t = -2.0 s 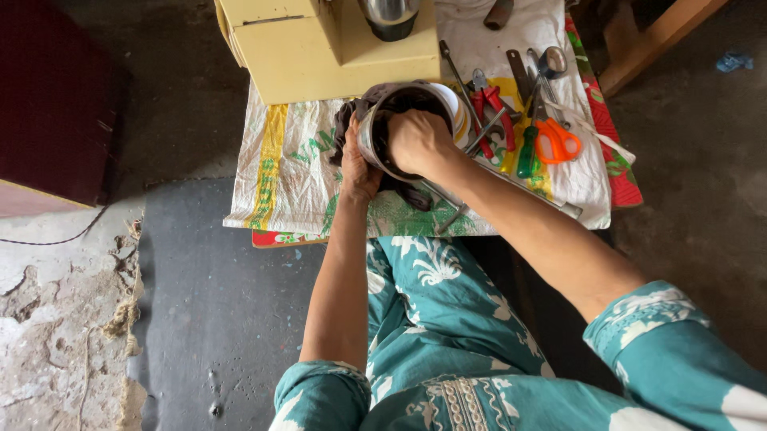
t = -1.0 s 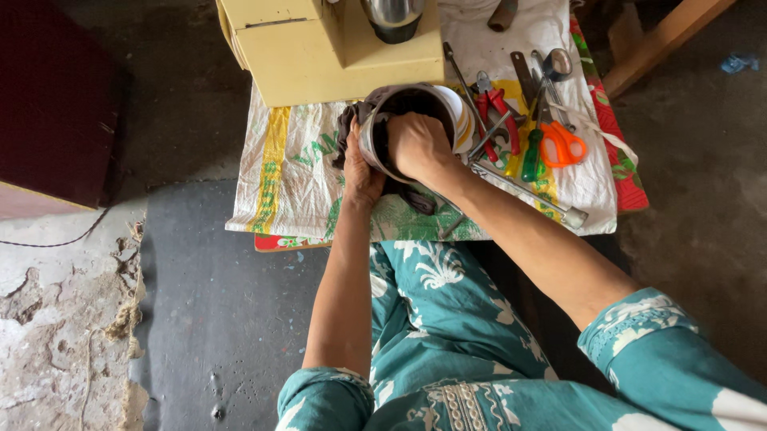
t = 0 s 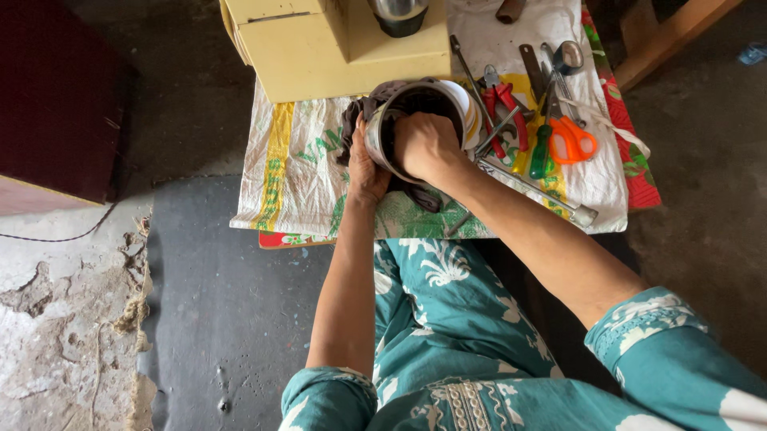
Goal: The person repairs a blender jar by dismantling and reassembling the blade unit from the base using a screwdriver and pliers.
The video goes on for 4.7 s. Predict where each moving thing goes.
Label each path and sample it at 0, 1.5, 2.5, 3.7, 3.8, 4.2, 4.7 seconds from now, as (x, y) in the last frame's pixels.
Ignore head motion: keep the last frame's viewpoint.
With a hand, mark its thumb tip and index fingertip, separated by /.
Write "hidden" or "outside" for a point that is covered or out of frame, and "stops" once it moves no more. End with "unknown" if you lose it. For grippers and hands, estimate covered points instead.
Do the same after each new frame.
right hand: (404, 136)/(405, 140) (418, 137)/(413, 135) (411, 135)/(409, 139) (412, 139)/(411, 141) (410, 138)/(405, 142) (418, 143)/(412, 146) (420, 135)/(415, 140)

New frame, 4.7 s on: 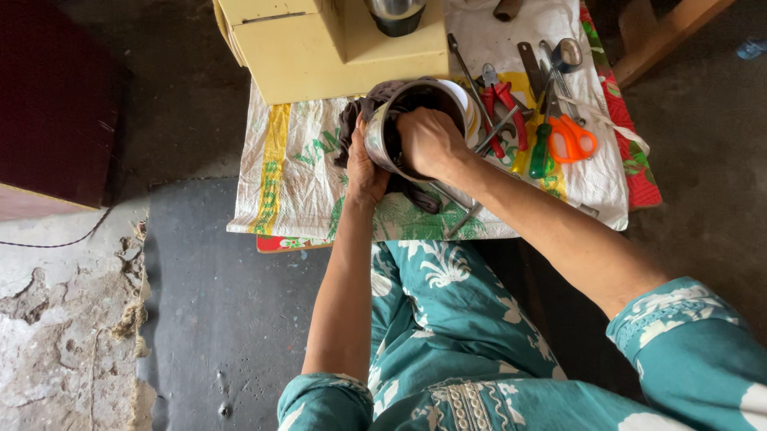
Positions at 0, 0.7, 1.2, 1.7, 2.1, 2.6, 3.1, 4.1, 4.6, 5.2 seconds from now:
small steel blender jar: (415, 129) (418, 124) (416, 113) (416, 140) (415, 131) (422, 137) (424, 127) (409, 124) (378, 96) (414, 116)
left hand: (357, 122)/(370, 103) (363, 121)/(373, 107) (350, 116)/(384, 99) (427, 167)/(377, 103) (420, 156)/(371, 113) (416, 155)/(377, 114) (424, 167)/(377, 116) (426, 164)/(369, 117) (411, 146)/(345, 106) (421, 150)/(368, 98)
right hand: (419, 131)/(414, 137) (413, 140)/(422, 138) (442, 135)/(442, 89) (446, 120)/(434, 98) (428, 153)/(429, 100) (432, 163)/(425, 115) (438, 144)/(424, 110) (449, 107)/(449, 84) (455, 127)/(465, 110) (449, 131)/(460, 120)

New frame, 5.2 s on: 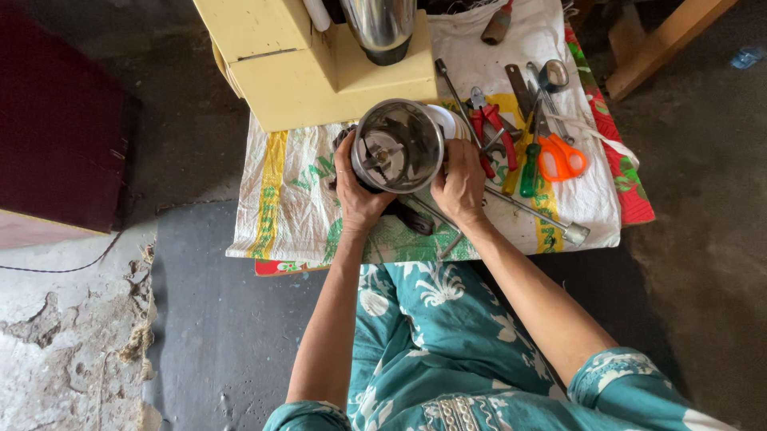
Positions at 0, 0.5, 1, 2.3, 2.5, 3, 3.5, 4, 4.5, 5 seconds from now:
small steel blender jar: (397, 147) (406, 157) (401, 173) (406, 199) (410, 196) (418, 216) (387, 161) (383, 159) (387, 158) (391, 159)
T-handle socket wrench: (463, 113) (463, 113) (463, 113) (457, 117) (455, 115) (445, 123) (487, 112) (512, 160) (444, 163) (459, 155)
left hand: (405, 179)/(350, 132) (393, 186)/(361, 132) (341, 168)/(351, 157) (360, 158)/(369, 150) (367, 154)/(375, 152) (393, 160)/(391, 163) (346, 136)/(358, 137) (342, 134)/(351, 134) (343, 134)/(347, 135) (345, 134)/(352, 129)
right hand: (433, 159)/(443, 149) (431, 152)/(442, 149) (442, 155)/(444, 152) (465, 140)/(476, 141) (465, 141)/(475, 143) (455, 142)/(459, 146) (528, 122)/(519, 134) (612, 141)/(597, 152) (493, 130)/(503, 147) (528, 124)/(520, 134)

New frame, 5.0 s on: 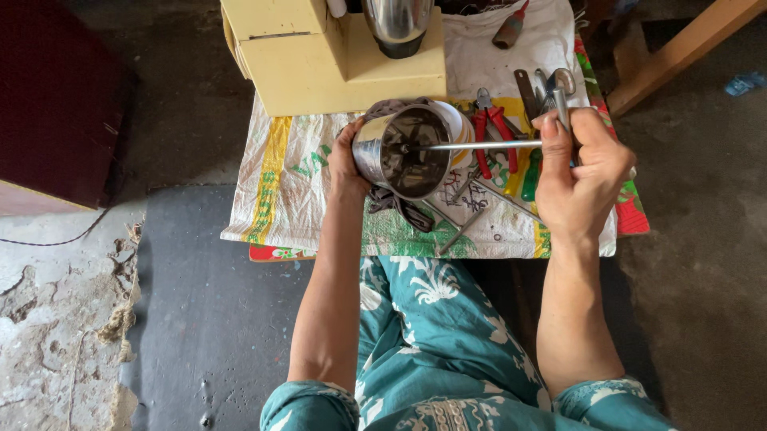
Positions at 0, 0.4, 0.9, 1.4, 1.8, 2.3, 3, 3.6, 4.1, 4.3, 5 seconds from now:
small steel blender jar: (401, 151) (394, 148) (381, 142) (386, 135) (383, 134) (387, 139) (385, 139) (389, 139) (385, 144) (392, 174) (397, 170)
T-handle socket wrench: (484, 145) (485, 145) (467, 142) (445, 122) (439, 127) (455, 138) (462, 136) (465, 140) (464, 143) (468, 152) (468, 161)
left hand: (358, 121)/(365, 117) (353, 111)/(363, 108) (341, 111)/(350, 106) (344, 109)/(351, 106) (337, 113)/(349, 106) (343, 115)/(352, 110) (338, 113)/(352, 108) (341, 116)/(352, 108) (337, 117)/(350, 110) (352, 120)/(359, 110) (386, 126)/(367, 144)
right hand: (553, 120)/(543, 130) (553, 122)/(539, 142) (523, 123)/(523, 136) (485, 103)/(493, 107) (480, 148)/(479, 113) (511, 138)/(487, 120) (517, 131)/(564, 48) (511, 131)/(552, 48) (511, 135)/(555, 46) (508, 135)/(553, 54) (513, 145)/(526, 127)

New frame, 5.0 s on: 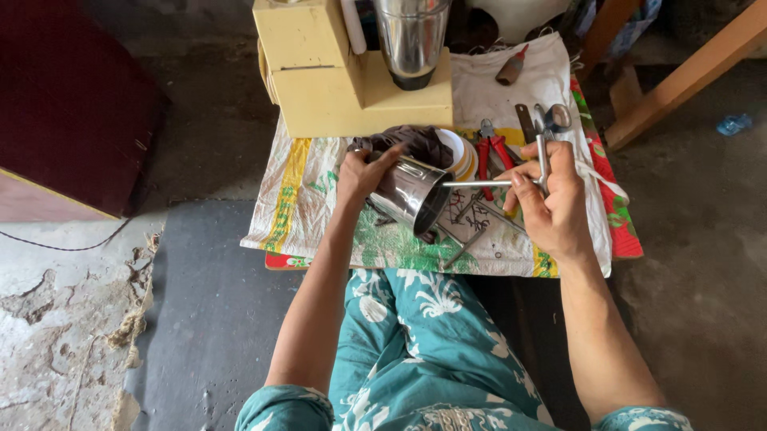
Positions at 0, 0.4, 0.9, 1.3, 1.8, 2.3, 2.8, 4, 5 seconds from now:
small steel blender jar: (407, 192) (402, 188) (393, 174) (393, 170) (395, 170) (394, 167) (395, 167) (390, 165) (396, 168)
T-handle socket wrench: (475, 184) (451, 174) (446, 175) (441, 176) (442, 161) (445, 160) (453, 166) (438, 176) (454, 162)
left hand: (401, 151)/(381, 166) (374, 148)/(366, 163) (360, 147)/(363, 158) (360, 145)/(359, 159) (364, 145)/(362, 161) (360, 144)/(357, 159) (359, 144)/(359, 157) stops
right hand: (516, 172)/(528, 158) (486, 155)/(496, 141) (483, 156)/(495, 149) (460, 177)/(474, 154) (474, 158)/(461, 133) (489, 146)/(467, 108) (486, 159)/(540, 81) (473, 155)/(465, 153) (505, 147)/(508, 84)

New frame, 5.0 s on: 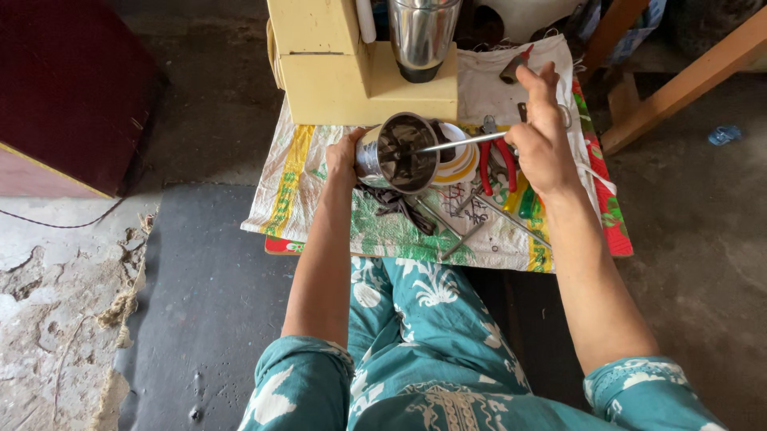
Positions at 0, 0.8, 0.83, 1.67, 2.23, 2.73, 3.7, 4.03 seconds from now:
right hand: (513, 129)/(519, 66) (489, 142)/(546, 85) (490, 142)/(539, 89) (482, 139)/(495, 129) (485, 143)/(489, 137) (493, 133)/(474, 132) (505, 114)/(524, 76) (497, 96)/(505, 115)

